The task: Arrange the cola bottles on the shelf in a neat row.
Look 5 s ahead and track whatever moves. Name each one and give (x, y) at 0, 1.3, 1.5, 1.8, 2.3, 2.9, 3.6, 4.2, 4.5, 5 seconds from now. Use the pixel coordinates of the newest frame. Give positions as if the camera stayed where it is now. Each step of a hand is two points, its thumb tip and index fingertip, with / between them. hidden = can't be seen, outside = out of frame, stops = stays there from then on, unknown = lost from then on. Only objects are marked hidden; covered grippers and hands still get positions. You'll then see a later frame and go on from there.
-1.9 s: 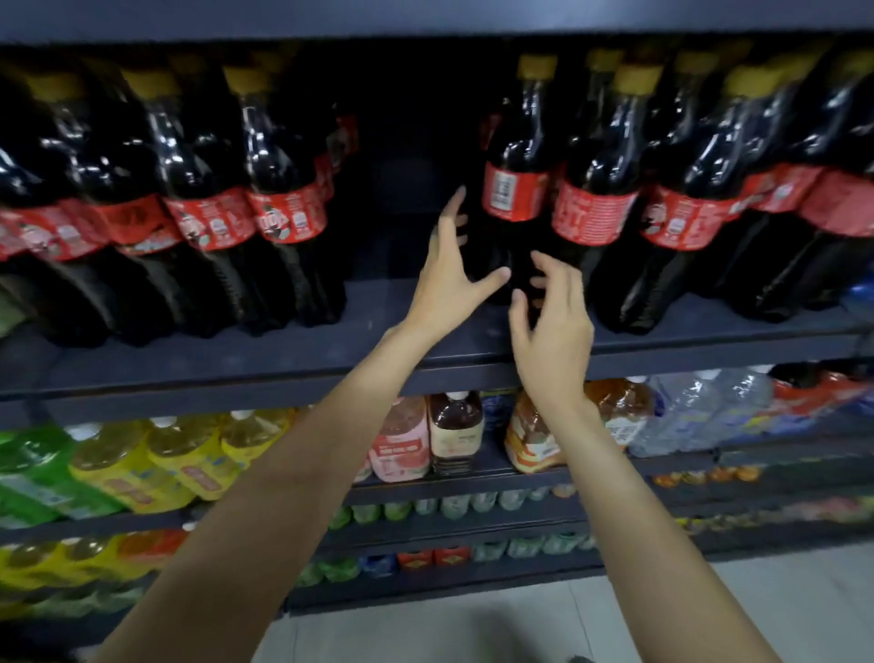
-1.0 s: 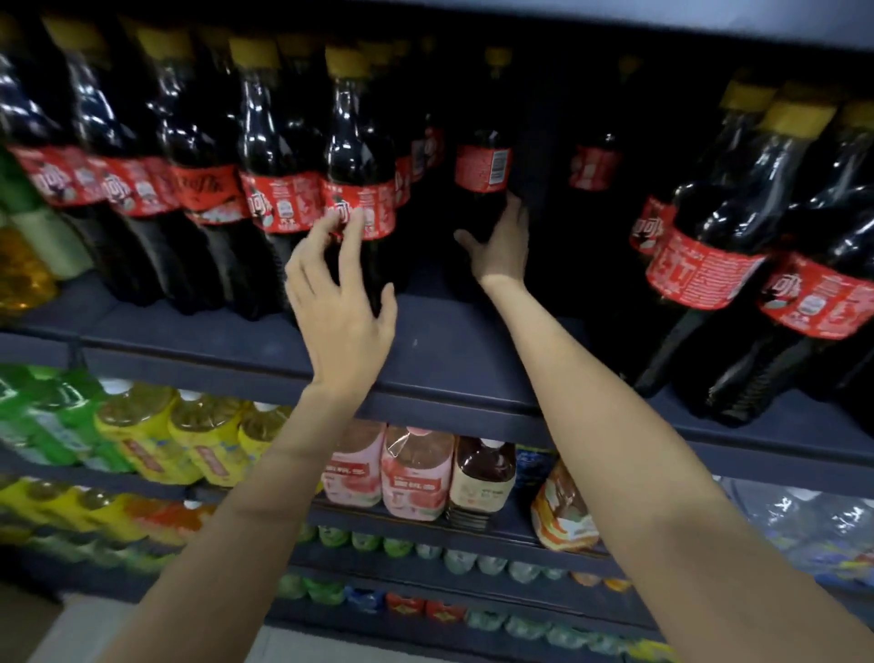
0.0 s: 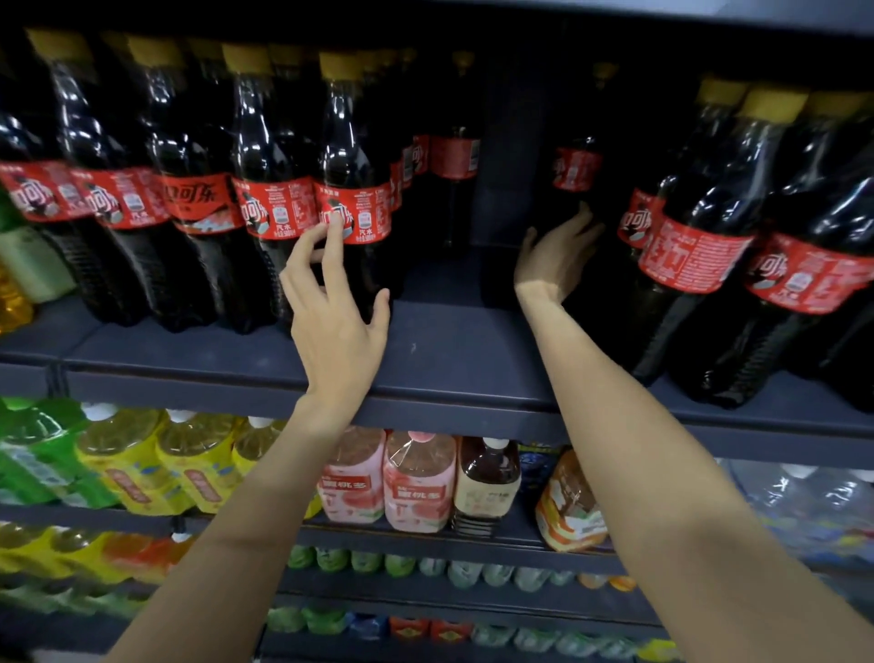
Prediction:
cola bottle with yellow cap: (575, 171) (444, 178) (445, 173) (445, 173) (445, 173) hidden hidden hidden hidden hidden
cola bottle with yellow cap: (642, 219) (642, 219) (642, 219) (642, 219) (582, 222) (456, 191) hidden hidden hidden hidden
cola bottle with yellow cap: (691, 256) (691, 256) (691, 256) (691, 256) (664, 252) (546, 228) (444, 225) (432, 222) stops
left hand: (383, 285)/(332, 219) (381, 287)/(334, 224) (432, 277)/(419, 233) (598, 294)/(574, 231) (584, 280)/(538, 195) (472, 261)/(441, 182) (398, 296)/(342, 221) (386, 294)/(342, 212) (381, 293)/(340, 215) (380, 292)/(331, 227)
right hand: (538, 230)/(585, 205) (427, 235)/(473, 205) (458, 263)/(480, 226) (662, 332)/(691, 312) (612, 314)/(706, 267) (509, 294)/(578, 233) (429, 298)/(467, 235) (416, 282)/(456, 248) (398, 284)/(465, 236) (402, 283)/(458, 238)

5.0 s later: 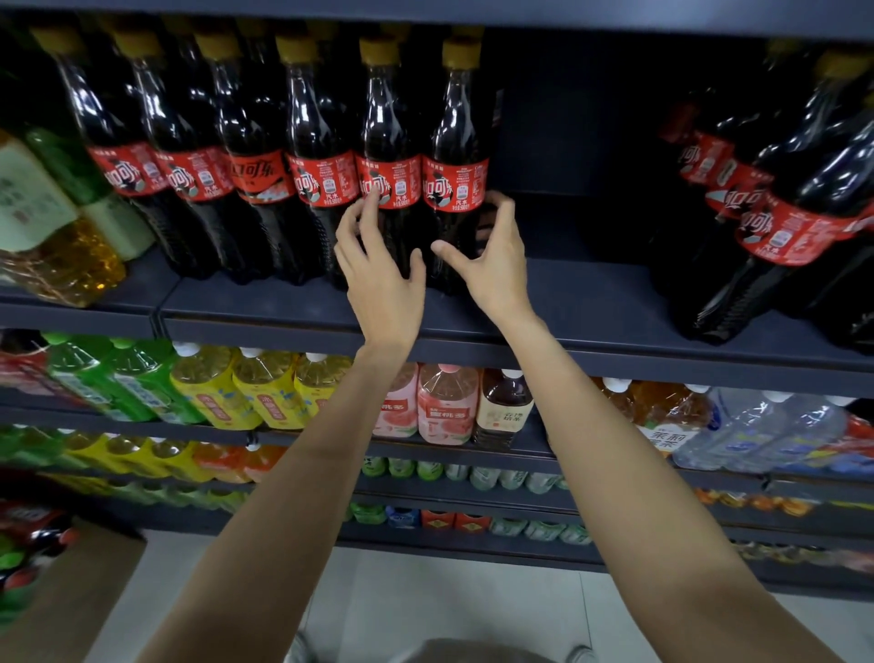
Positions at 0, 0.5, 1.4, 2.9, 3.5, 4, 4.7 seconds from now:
cola bottle with yellow cap: (785, 230) (785, 230) (785, 230) (578, 132) (563, 118) (546, 108) (551, 112)
cola bottle with yellow cap: (737, 194) (737, 194) (737, 194) (542, 156) (532, 144) (523, 134) (521, 130)
left hand: (414, 249)/(371, 194) (417, 244)/(361, 214) (671, 268)/(657, 216) (545, 206)/(500, 158) (530, 227)/(518, 155) (523, 213)/(512, 141) (582, 215)/(551, 160)
right hand: (433, 241)/(481, 197) (436, 241)/(479, 196) (754, 297)/(797, 280) (552, 173)/(595, 127) (542, 195)/(562, 124) (526, 193)/(536, 120) (681, 213)/(677, 191)

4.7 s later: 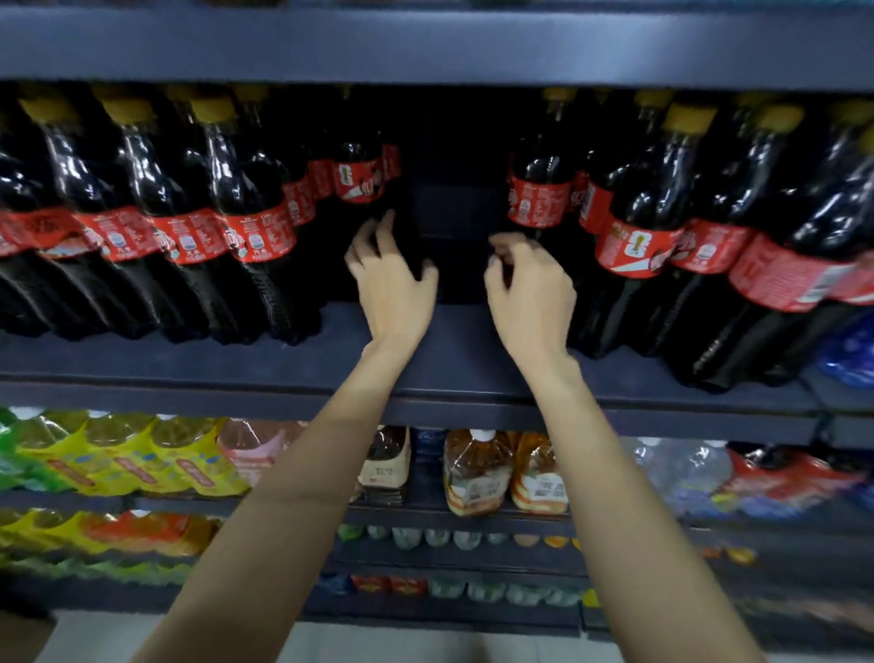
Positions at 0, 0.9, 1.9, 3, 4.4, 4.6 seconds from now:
cola bottle with yellow cap: (538, 201) (545, 203) (379, 199) hidden hidden hidden
cola bottle with yellow cap: hidden (511, 168) (330, 240) (330, 232) (322, 235) (322, 235)
cola bottle with yellow cap: (638, 247) (638, 247) (638, 247) (638, 247) (647, 259) (612, 252)
cola bottle with yellow cap: (595, 209) (595, 209) (595, 209) (595, 209) (601, 210) (533, 231)
left hand: (422, 259)/(382, 207) (527, 216)/(492, 151) (367, 284)/(281, 235) (331, 303)/(294, 260) (616, 262)/(574, 196) (552, 277)/(497, 209)
right hand: (500, 255)/(498, 233) (512, 258)/(567, 198) (365, 266)/(402, 183) (330, 291)/(367, 229) (604, 298)/(700, 261) (573, 295)/(651, 248)

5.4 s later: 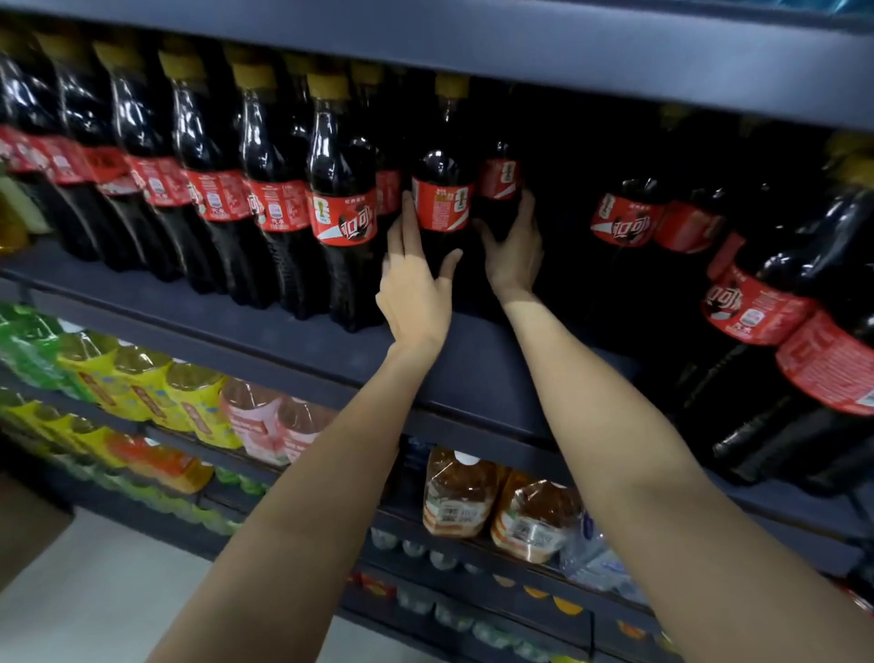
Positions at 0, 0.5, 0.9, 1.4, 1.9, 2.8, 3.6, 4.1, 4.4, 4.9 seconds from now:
cola bottle with yellow cap: (500, 178) (487, 164) (489, 165) (492, 165) (494, 165) hidden hidden hidden hidden hidden
cola bottle with yellow cap: (442, 205) (447, 193) (451, 190) (459, 182) (459, 181) (459, 181) hidden hidden hidden hidden
cola bottle with yellow cap: (625, 220) (625, 220) (625, 220) (625, 220) (624, 221) (587, 260) (449, 208) (440, 206) (429, 204) hidden
cola bottle with yellow cap: (830, 362) (830, 362) (830, 362) (830, 362) (830, 362) (850, 368) (546, 263) (499, 236) (481, 242) (423, 237)
left hand: (456, 246)/(402, 192) (454, 263)/(418, 191) (452, 272)/(428, 194) (467, 248)/(438, 186) (618, 285)/(589, 204) (600, 322)/(554, 234) (465, 253)/(410, 201) (444, 271)/(414, 200) (414, 265)/(410, 217) (361, 250)/(303, 192)
right hand: (478, 218)/(523, 184) (469, 222)/(512, 173) (481, 224)/(508, 180) (490, 228)/(496, 183) (619, 297)/(644, 260) (744, 385)/outside (498, 307)/(577, 281) (465, 284)/(534, 250) (446, 288)/(515, 250) (400, 298)/(456, 241)

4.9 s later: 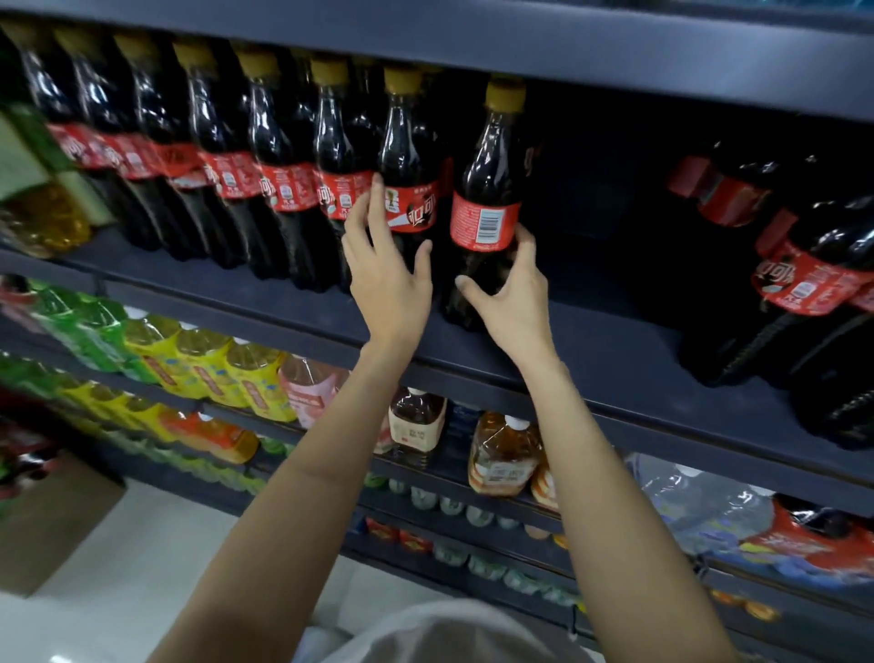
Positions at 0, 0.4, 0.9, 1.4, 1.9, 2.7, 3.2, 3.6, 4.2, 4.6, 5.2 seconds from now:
cola bottle with yellow cap: (808, 280) (808, 280) (808, 280) (808, 280) (808, 280) (745, 269) (691, 234) (684, 226) (573, 173) (559, 167) (571, 174)
cola bottle with yellow cap: (732, 201) (732, 201) (732, 201) (732, 201) (732, 201) (629, 196) (576, 148) (573, 151) hidden hidden hidden
left hand: (424, 235)/(371, 183) (423, 236)/(374, 180) (503, 270)/(462, 220) (468, 296)/(437, 229) (631, 279)/(636, 245) (640, 236)/(591, 168) (569, 196)/(550, 145) (550, 228)/(569, 159) (568, 249)/(546, 184) (553, 241)/(532, 183) (645, 238)/(639, 192)
right hand: (459, 279)/(510, 223) (438, 267)/(503, 217) (631, 321)/(655, 279) (471, 287)/(488, 208) (750, 331)/(765, 308) (681, 305)/(812, 256) (641, 276)/(753, 210) (634, 267)/(739, 203) (545, 204)/(586, 178) (552, 213)/(578, 181) (708, 254)/(714, 232)

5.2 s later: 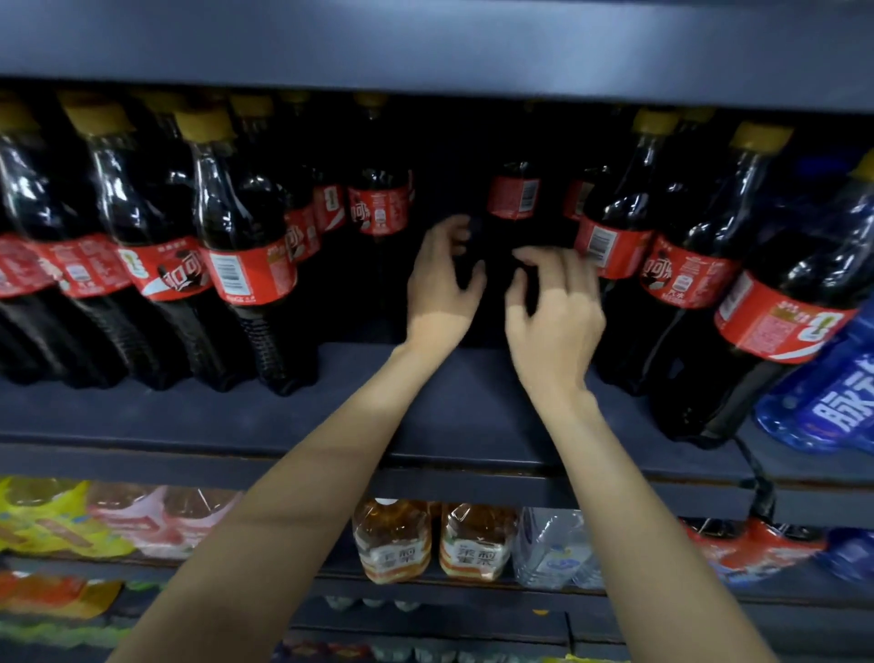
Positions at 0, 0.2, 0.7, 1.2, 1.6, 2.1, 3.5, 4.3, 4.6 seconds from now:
cola bottle with yellow cap: (253, 272) (253, 272) (253, 272) (253, 272) (253, 272) (253, 272) (254, 271) (263, 287) (260, 272)
cola bottle with yellow cap: (513, 197) (513, 197) (503, 241) (510, 275) (371, 240) (364, 237) hidden hidden hidden
cola bottle with yellow cap: (780, 320) (780, 320) (780, 320) (768, 326) (584, 301) (502, 294) (335, 273) (343, 276) (346, 278)
left hand: (476, 264)/(459, 219) (521, 239)/(464, 190) (525, 285)/(466, 224) (540, 311)/(464, 260) (405, 271)/(324, 240) (386, 314)/(350, 224) (282, 322)/(196, 264) (298, 365)/(235, 329) (316, 325)/(237, 323)
right hand: (528, 273)/(528, 249) (569, 284)/(619, 243) (612, 334)/(650, 308) (690, 365)/(807, 340) (529, 353)/(614, 303) (468, 347)/(538, 286) (319, 347)/(379, 264) (331, 354)/(385, 268) (332, 353)/(388, 270)

